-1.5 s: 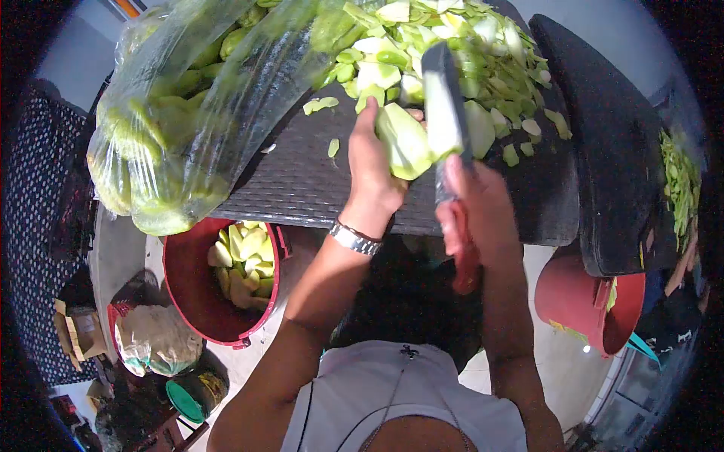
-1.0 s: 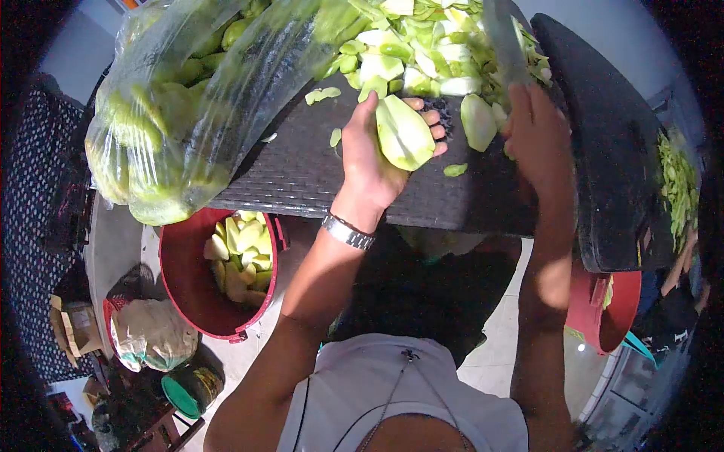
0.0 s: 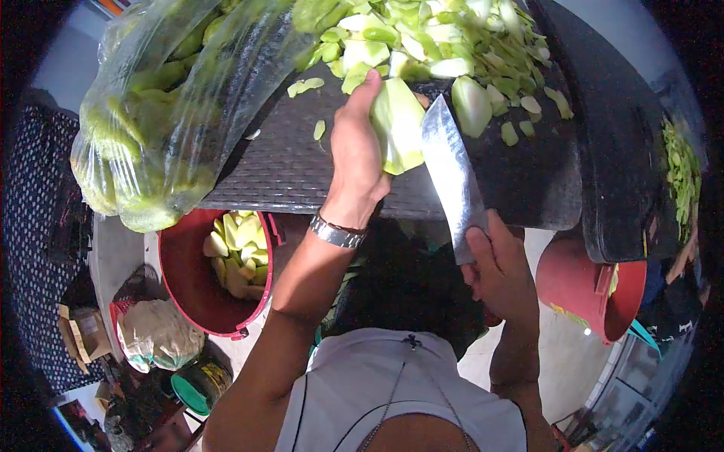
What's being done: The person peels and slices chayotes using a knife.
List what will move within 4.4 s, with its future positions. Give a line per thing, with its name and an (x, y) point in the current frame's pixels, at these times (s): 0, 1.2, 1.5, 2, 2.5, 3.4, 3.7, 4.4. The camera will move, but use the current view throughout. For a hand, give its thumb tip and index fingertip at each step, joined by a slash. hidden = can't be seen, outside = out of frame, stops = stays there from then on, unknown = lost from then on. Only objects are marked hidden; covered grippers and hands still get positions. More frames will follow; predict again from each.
red-handled knife: (464, 212) (464, 160) (500, 71) (414, 193) (407, 190) (457, 105) (502, 117) (587, 197)
peeled chayote half: (398, 125) (406, 127) (390, 126) (375, 117) (382, 124) (295, 170) hidden hidden
peeled chayote half: (472, 106) (472, 106) (472, 106) (472, 106) (472, 106) (472, 106) (472, 106) (504, 106)
left hand: (374, 75)/(415, 92) (359, 85)/(417, 91) (348, 85)/(406, 91) (323, 89)/(381, 83) (330, 96)/(388, 94) (261, 122)/(319, 137) (215, 255)/(201, 238) (501, 124)/(488, 91)
right hand: (473, 228)/(472, 242) (478, 177)/(461, 178) (507, 87)/(510, 76) (427, 226)/(440, 214) (424, 220)/(433, 216) (486, 71)/(441, 111) (531, 103)/(478, 132) (598, 205)/(555, 208)

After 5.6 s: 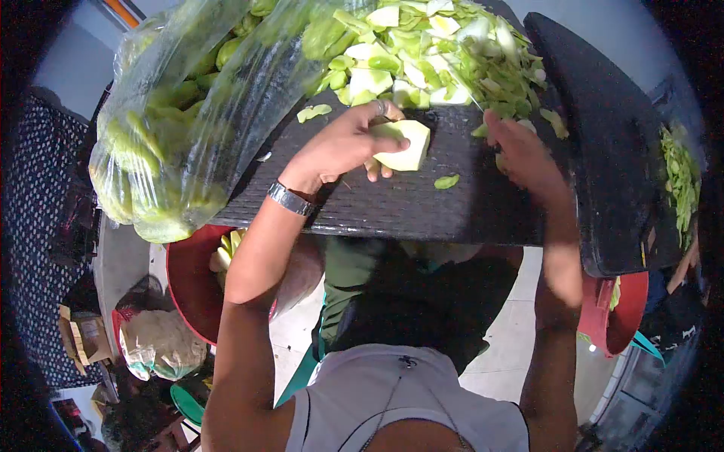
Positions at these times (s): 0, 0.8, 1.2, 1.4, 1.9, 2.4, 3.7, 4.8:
red-handled knife: (482, 110) (524, 174) (479, 211) (479, 214) (480, 204) (470, 216) (437, 205) (465, 176)
peeled chayote half: (402, 145) (446, 128) (436, 141) (439, 144) (464, 174) (460, 168) (434, 146) (436, 166)
left hand: (412, 147)/(405, 129) (444, 107)/(466, 103) (407, 103)/(440, 106) (411, 103)/(441, 108) (439, 132)/(474, 144) (430, 126)/(460, 137) (387, 112)/(430, 107) (397, 130)/(435, 136)
right hand: (500, 147)/(482, 115) (528, 181)/(495, 186) (484, 225)/(503, 176) (480, 228)/(501, 180) (481, 214)/(501, 173) (472, 226)/(486, 185) (453, 249)/(455, 209) (482, 199)/(458, 222)

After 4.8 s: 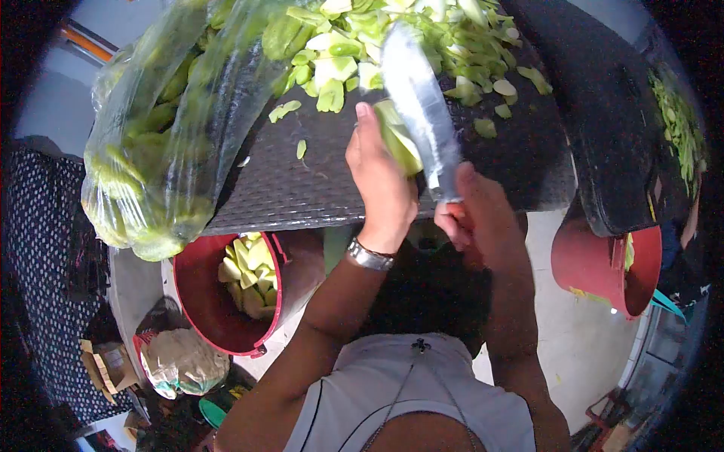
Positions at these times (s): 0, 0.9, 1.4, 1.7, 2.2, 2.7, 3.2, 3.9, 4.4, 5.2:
red-handled knife: (436, 145) (363, 93) (372, 15) (415, 33) (461, 83) (456, 100) (457, 98) (408, 3) (389, 71) (454, 28)
peeled chayote half: (397, 138) (386, 142) (323, 175) hidden hidden hidden hidden hidden hidden hidden
whole green chayote: hidden hidden hidden hidden hidden hidden hidden (371, 37) (362, 108) (427, 132)
left hand: (355, 110)/(399, 110) (353, 108)/(392, 111) (307, 137)/(345, 155) (235, 270)/(227, 258) (203, 54)/(191, 54) (295, 45)/(295, 25) (210, 41)/(218, 41) (340, 19)/(370, 19) (394, 126)/(367, 79) (424, 150)/(402, 95)
right hand: (457, 166)/(439, 195) (396, 131)/(405, 122) (377, 64)/(394, 65) (409, 55)/(430, 56) (468, 119)/(476, 114) (465, 135)/(480, 122) (466, 132)/(480, 125) (374, 68)/(423, 37) (420, 114)/(441, 62) (443, 61)/(450, 46)

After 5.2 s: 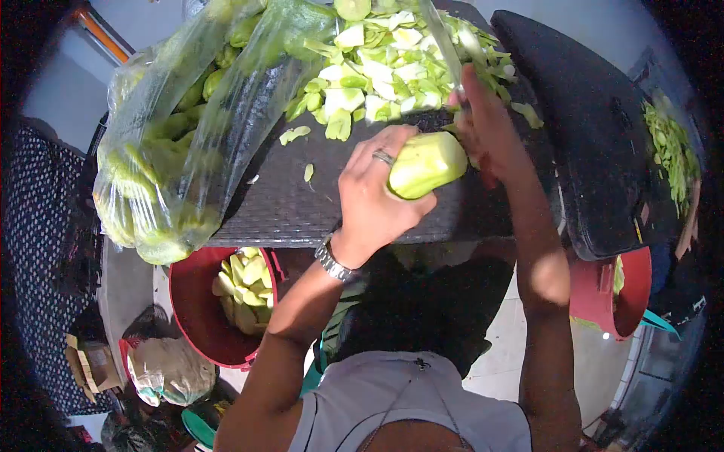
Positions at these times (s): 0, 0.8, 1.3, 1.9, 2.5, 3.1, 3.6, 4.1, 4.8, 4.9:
red-handled knife: (455, 70) (453, 114) (423, 153) (411, 184) (427, 146) (445, 103) (412, 184) (409, 204) (464, 117) (467, 110)
whole green chayote: (427, 164) (390, 143) (412, 178) (411, 158) (398, 158) (367, 151) (407, 151) (409, 160) (376, 150) (377, 142)
left hand: (423, 180)/(407, 131) (341, 133)/(401, 121) (420, 197)/(416, 141) (437, 188)/(400, 127) (422, 190)/(394, 132) (345, 129)/(378, 121) (431, 196)/(397, 140) (421, 172)/(392, 143) (386, 134)/(379, 120) (345, 125)/(372, 113)
right hand: (443, 101)/(450, 86) (423, 140)/(424, 147) (443, 192)/(457, 146) (432, 215)/(464, 189) (440, 172)/(467, 153) (461, 137)/(465, 137) (435, 208)/(466, 169) (432, 219)/(465, 174) (484, 133)/(490, 142) (488, 134)/(492, 150)

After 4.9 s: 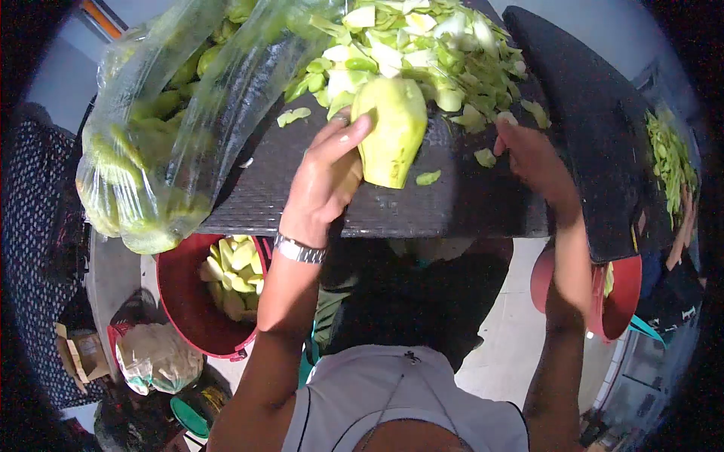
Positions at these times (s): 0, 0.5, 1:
red-handled knife: (481, 104) (433, 149) (482, 106)
whole green chayote: (389, 131) (410, 149) (401, 165)
left hand: (357, 110)/(383, 98) (425, 181)/(412, 126) (415, 221)/(409, 123)
right hand: (502, 131)/(502, 148) (462, 177)/(485, 168) (482, 141)/(493, 138)

